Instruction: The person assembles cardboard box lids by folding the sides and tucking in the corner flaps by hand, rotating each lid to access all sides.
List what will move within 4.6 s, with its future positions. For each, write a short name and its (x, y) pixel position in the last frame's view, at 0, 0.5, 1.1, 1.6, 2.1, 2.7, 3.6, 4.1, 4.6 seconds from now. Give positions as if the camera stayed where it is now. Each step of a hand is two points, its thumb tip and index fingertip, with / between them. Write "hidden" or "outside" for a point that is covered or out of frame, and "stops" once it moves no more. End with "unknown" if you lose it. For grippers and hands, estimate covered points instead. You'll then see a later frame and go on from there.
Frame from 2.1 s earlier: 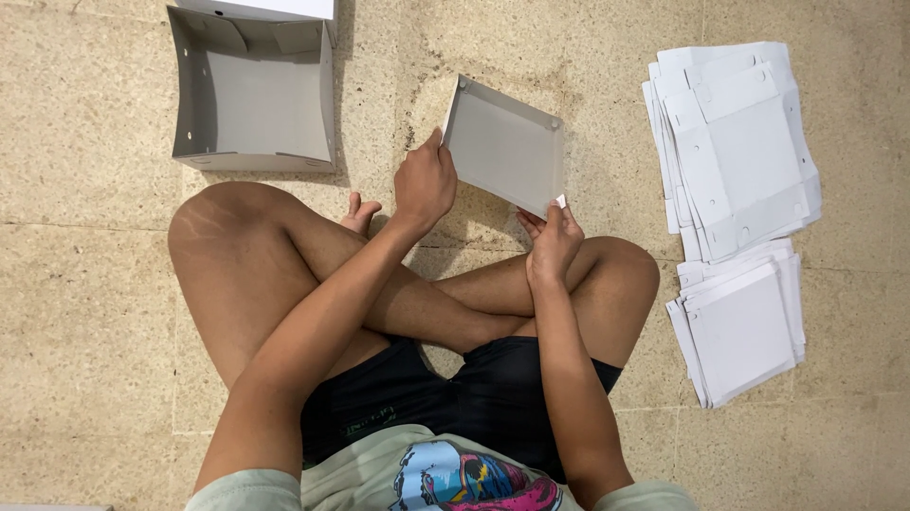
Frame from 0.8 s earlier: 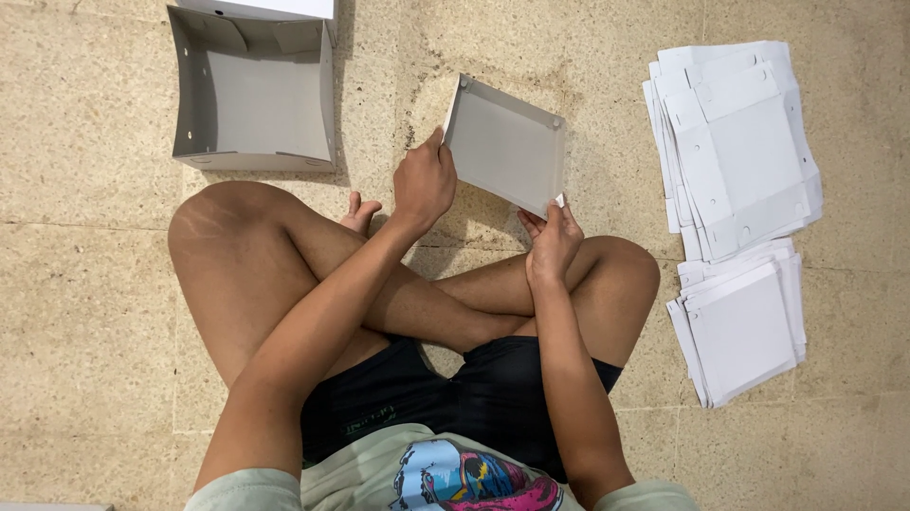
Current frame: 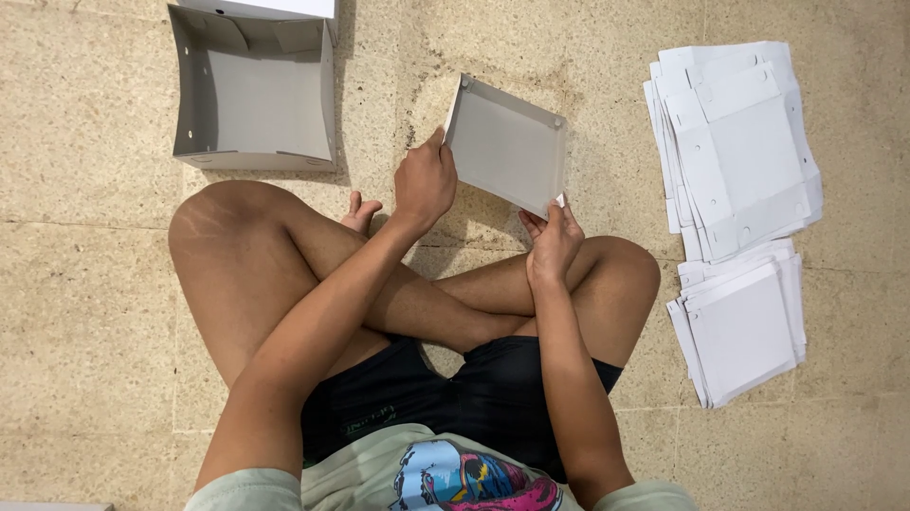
left hand: (444, 150)/(442, 134) (443, 150)/(441, 134) (446, 152)/(441, 133) (446, 151)/(439, 132) (445, 152)/(441, 133) (446, 152)/(441, 132) (449, 151)/(442, 132) (448, 157)/(443, 138) (447, 144)/(432, 119)

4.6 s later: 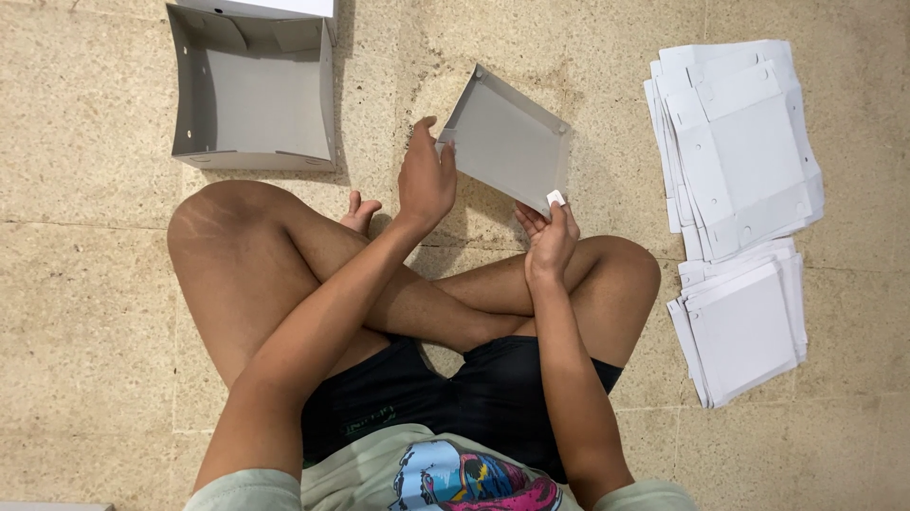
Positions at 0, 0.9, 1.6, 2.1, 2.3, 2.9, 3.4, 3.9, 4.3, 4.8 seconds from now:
left hand: (446, 144)/(431, 118) (444, 154)/(448, 145) (448, 154)/(449, 133) (447, 142)/(448, 133) (448, 140)/(448, 136) (447, 140)/(443, 142) (446, 131)/(440, 129) stops
right hand: (557, 203)/(553, 191) (551, 206)/(557, 192) (550, 206)/(558, 192) (551, 210)/(572, 187) stops

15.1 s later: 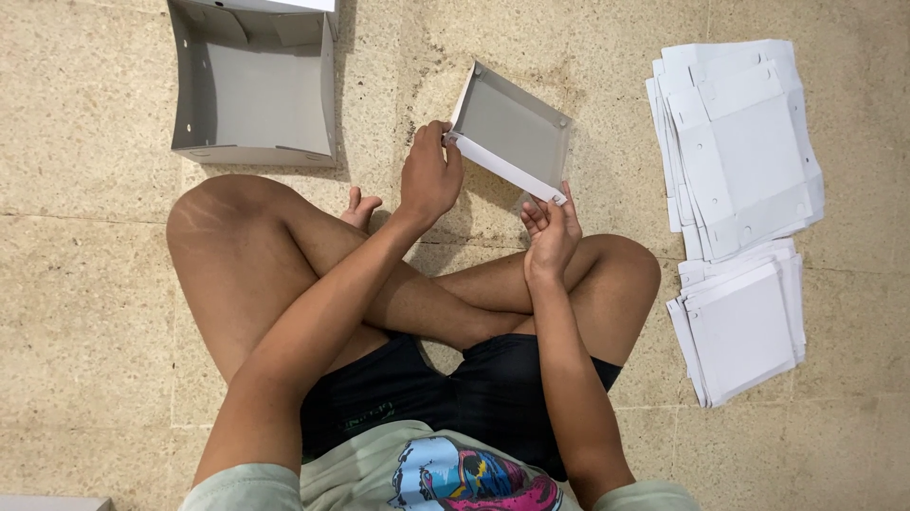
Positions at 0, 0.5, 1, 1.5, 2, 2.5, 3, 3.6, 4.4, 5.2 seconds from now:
shallow white and grey cardboard box lid: (510, 131) (510, 132) (510, 131) (510, 131) (508, 132) (525, 133) (524, 165) (492, 143) (445, 128) (451, 112)
left hand: (449, 146)/(449, 129) (450, 147)/(450, 130) (453, 148)/(450, 129) (450, 141)/(450, 134) (446, 144)/(444, 125) (467, 158)/(475, 131) (466, 192)/(465, 187) (461, 198)/(471, 192) (444, 213)/(462, 194) (482, 193)/(491, 186)
right hand: (551, 206)/(565, 185) (552, 207)/(566, 185) (551, 206)/(565, 185) (560, 199)/(569, 185) (558, 198)/(566, 183) (580, 191)/(582, 181) (588, 214)/(597, 199) (515, 196)/(503, 193) (455, 198)/(465, 190) (497, 188)/(490, 198)

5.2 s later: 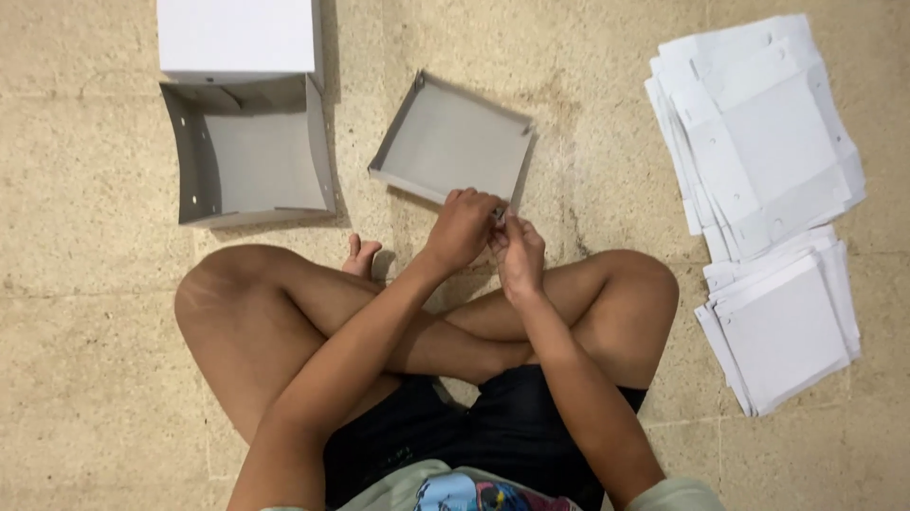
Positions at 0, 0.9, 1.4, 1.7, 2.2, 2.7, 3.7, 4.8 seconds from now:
shallow white and grey cardboard box lid: (454, 143) (456, 158) (455, 163) (454, 163) (448, 166) (444, 166) (446, 165) (524, 158)
left hand: (493, 220)/(502, 212) (490, 217)/(497, 216) (489, 206)/(496, 226) (490, 208)/(494, 220) (491, 208)/(497, 217) (482, 204)/(496, 203) (482, 207)/(499, 196) (482, 196)/(494, 187)
right hand: (509, 212)/(503, 222) (507, 214)/(501, 214) (507, 212)/(503, 211) (503, 215)/(499, 213) (497, 218)/(494, 212) (489, 223)/(491, 213) (495, 219)/(506, 196) (544, 202)/(575, 190)

